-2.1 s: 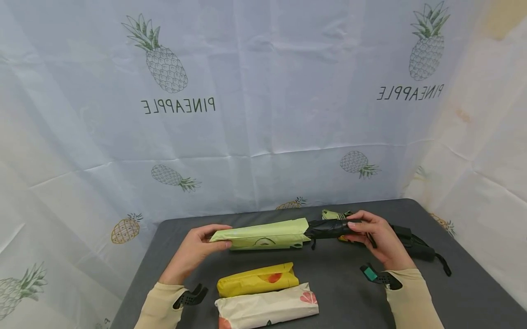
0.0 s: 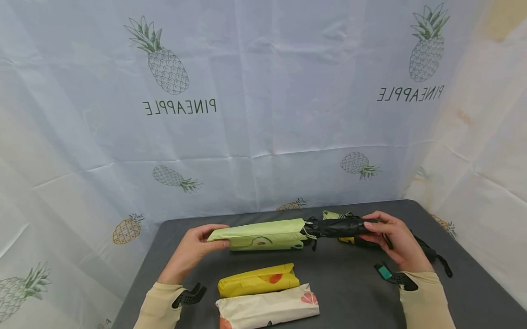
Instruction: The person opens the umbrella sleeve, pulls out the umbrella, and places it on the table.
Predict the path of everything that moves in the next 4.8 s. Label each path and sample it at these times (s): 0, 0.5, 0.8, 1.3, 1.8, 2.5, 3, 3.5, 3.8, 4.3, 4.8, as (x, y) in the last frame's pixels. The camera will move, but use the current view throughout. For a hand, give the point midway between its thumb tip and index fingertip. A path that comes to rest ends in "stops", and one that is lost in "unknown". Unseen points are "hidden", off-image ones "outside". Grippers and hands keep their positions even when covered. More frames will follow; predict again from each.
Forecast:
light green umbrella sleeve with avocado print: (259, 235) (261, 237) (256, 242) (255, 258) (256, 260) stops
black folded umbrella with green lining: (338, 228) (346, 236) (360, 243) (387, 253) (386, 255) (380, 257) stops
light green umbrella sleeve with leaf print: hidden hidden hidden (265, 240) (265, 240) (265, 240) (263, 240) (264, 245) (262, 244) (258, 225) (258, 225)
black folded umbrella with green lining: hidden hidden hidden (307, 238) (307, 238) (307, 238) (304, 235) (307, 240) (306, 240) (306, 220) (307, 219)
left hand: (228, 238) (229, 240) (225, 245) (227, 262) (227, 263) (222, 243) (231, 244) (234, 250) (233, 251) (227, 231) (229, 231)
right hand: (367, 222) (383, 230) (409, 240) (434, 256) (427, 262) (394, 240) (304, 233) (303, 244) (303, 245) (302, 222) (301, 220)

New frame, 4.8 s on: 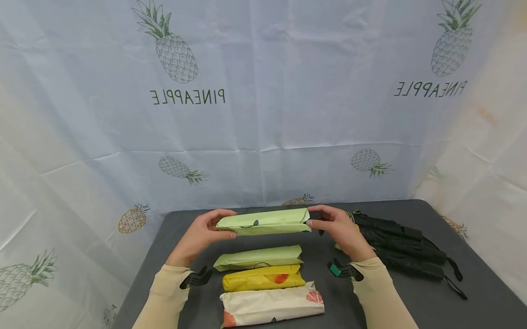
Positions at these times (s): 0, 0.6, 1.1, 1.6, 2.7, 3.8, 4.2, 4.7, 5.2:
light green umbrella sleeve with leaf print: (264, 221) (263, 220) (262, 221) (262, 219) (257, 220) (254, 219) stops
left hand: (234, 226) (231, 222) (230, 222) (229, 221) (227, 222) (223, 220) stops
right hand: (308, 217) (308, 217) (309, 217) (317, 213) (325, 212) (335, 209) (338, 209) stops

